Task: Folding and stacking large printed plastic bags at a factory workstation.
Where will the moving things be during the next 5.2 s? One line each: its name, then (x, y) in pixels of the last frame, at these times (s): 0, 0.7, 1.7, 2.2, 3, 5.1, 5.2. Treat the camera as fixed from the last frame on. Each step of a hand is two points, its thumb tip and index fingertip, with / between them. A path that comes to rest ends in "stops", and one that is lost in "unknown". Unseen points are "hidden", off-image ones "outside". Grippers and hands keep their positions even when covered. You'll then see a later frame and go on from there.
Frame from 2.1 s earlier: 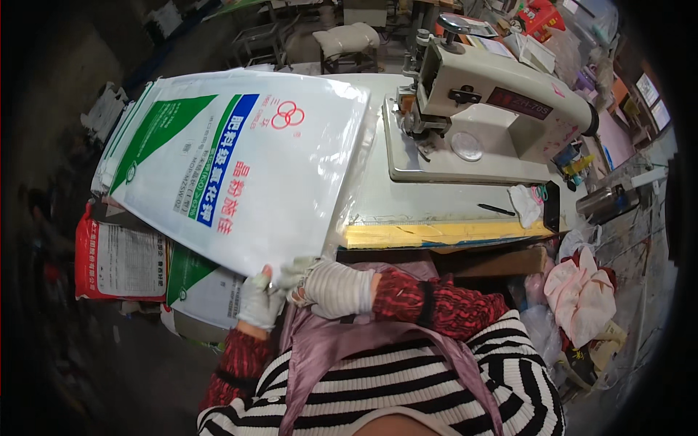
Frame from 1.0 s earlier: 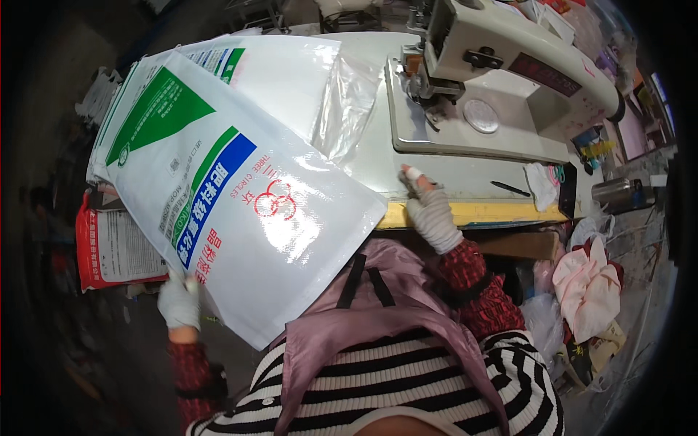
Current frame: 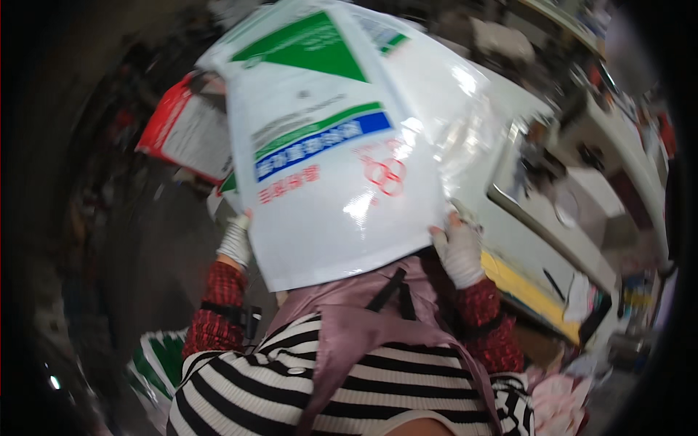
white printed fertilizer bag: (322, 147) (169, 188) (242, 173) (321, 250) stops
white printed fertilizer bag: (425, 71) (425, 71) (425, 71) (425, 71) (425, 71) (367, 70) (372, 70)
left hand: (254, 207)/(261, 203) (244, 279)/(246, 283) (295, 258)/(289, 250) (299, 287)/(296, 275) (303, 260)/(302, 262) (379, 84)/(384, 98) (389, 88)/(393, 106)
right hand: (440, 231)/(450, 204) (343, 240)/(352, 236) (354, 243)/(359, 240) (476, 319)/(480, 311) (445, 377)/(449, 378) (448, 193)/(453, 198) (446, 189)/(452, 180)

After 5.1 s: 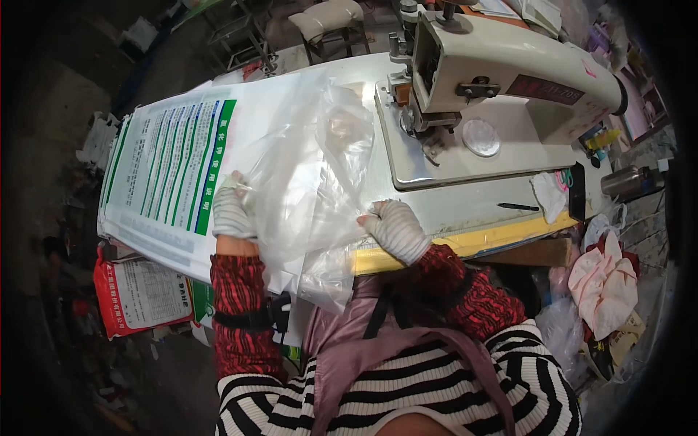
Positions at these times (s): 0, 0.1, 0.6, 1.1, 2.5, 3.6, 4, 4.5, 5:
white printed fertilizer bag: (213, 169) (213, 172) (232, 190) (231, 199) (212, 239) (255, 187) (264, 191) (273, 139) (284, 153)
left hand: (233, 170)/(246, 180) (239, 178)/(255, 189) (219, 289)/(216, 290) (200, 301)/(203, 299) (211, 329)/(208, 334) (211, 71)/(213, 69) (361, 117)/(356, 117) (353, 133)/(345, 124) (364, 212)/(358, 205)
right hand: (361, 216)/(370, 214) (353, 226)/(354, 212) (347, 165)/(347, 158) (358, 171)/(361, 161) (342, 254)/(333, 253) (389, 286)/(377, 272) (451, 304)/(449, 285) (430, 243)/(421, 213) (406, 197)/(413, 155)

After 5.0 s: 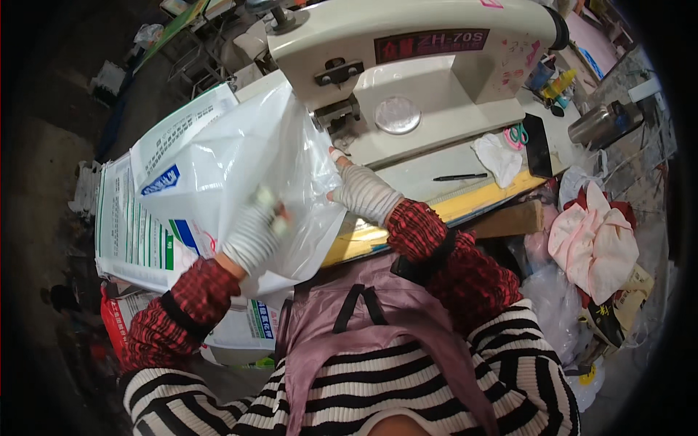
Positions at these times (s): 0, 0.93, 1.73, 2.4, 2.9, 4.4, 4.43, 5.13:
white printed fertilizer bag: (234, 174) (233, 189) (230, 189) (218, 184) (220, 157) (222, 199) (221, 198) (227, 202)
left hand: (287, 215)/(285, 210) (323, 297)/(314, 291) (334, 301)/(324, 292) (315, 301)/(328, 284) (319, 212)/(336, 198) (307, 213)/(309, 178) (309, 212)/(312, 176) (340, 205)/(337, 197)
right hand: (331, 193)/(336, 151) (338, 196)/(338, 163) (341, 212)/(341, 173) (342, 207)/(338, 162) (340, 203)/(346, 163) (343, 259)/(333, 244) (344, 258)/(334, 244) (352, 202)/(342, 200)

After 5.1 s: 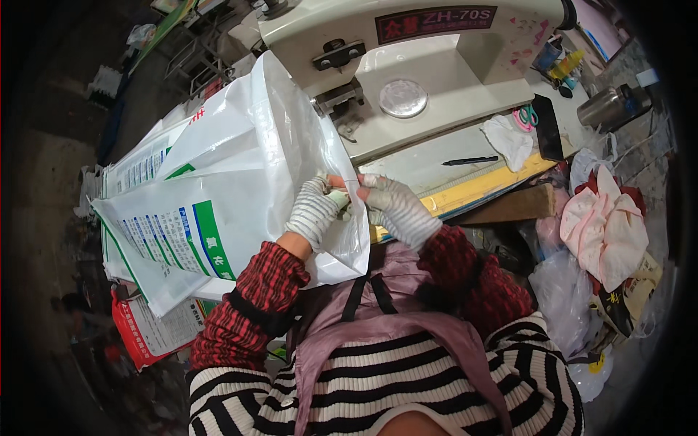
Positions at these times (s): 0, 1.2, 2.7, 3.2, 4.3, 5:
white printed fertilizer bag: (229, 196) (200, 145) (169, 232) (181, 249) (196, 253) (227, 242)
left hand: (347, 192)/(344, 184) (321, 190)/(320, 178) (179, 307)/(189, 291) (220, 319)/(232, 304) (250, 366)/(247, 366) (232, 165)/(210, 161)
right hand: (360, 189)/(349, 188) (319, 170)/(329, 167) (252, 355)/(233, 337) (278, 282)/(270, 279) (256, 208)/(253, 199) (334, 202)/(332, 187)

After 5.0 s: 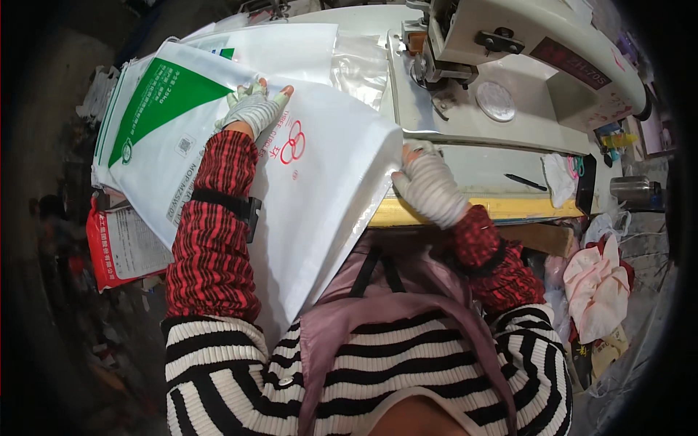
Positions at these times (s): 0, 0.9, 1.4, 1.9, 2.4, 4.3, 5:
white printed fertilizer bag: (256, 174) (258, 193) (244, 177) (222, 190) (220, 179) (241, 255) (193, 263)
white printed fertilizer bag: (278, 52) (278, 52) (278, 52) (278, 52) (278, 52) (278, 52) (212, 127)
left hand: (288, 92)/(259, 81) (235, 134)/(204, 126) (260, 293)/(273, 286) (274, 300)/(277, 282) (268, 286)/(274, 283) (206, 271)/(204, 278) (345, 142)/(336, 134)
right hand: (400, 169)/(401, 153) (388, 230)/(384, 207) (326, 221)/(320, 207) (360, 143)/(366, 118) (380, 179)/(389, 156) (402, 365)/(381, 356) (453, 248)/(446, 241)

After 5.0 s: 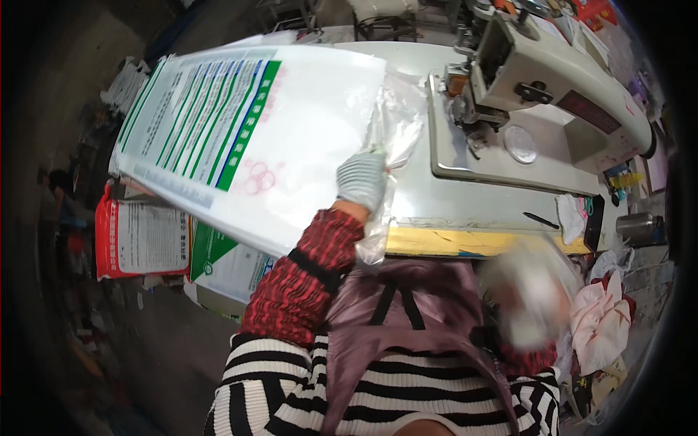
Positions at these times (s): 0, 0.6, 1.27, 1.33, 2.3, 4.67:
white printed fertilizer bag: (251, 136) (256, 131) (248, 136) (251, 136) (251, 174) (271, 161)
left hand: (381, 170)/(373, 162) (368, 162)/(366, 165) (284, 140)/(286, 150) (289, 146)/(288, 158) (213, 278)/(216, 274) (208, 15)/(209, 12)
right hand: (486, 272)/(480, 265) (376, 167)/(385, 171) (397, 202)/(400, 190) (366, 220)/(363, 200) (368, 204)/(367, 196) (397, 272)/(394, 260)

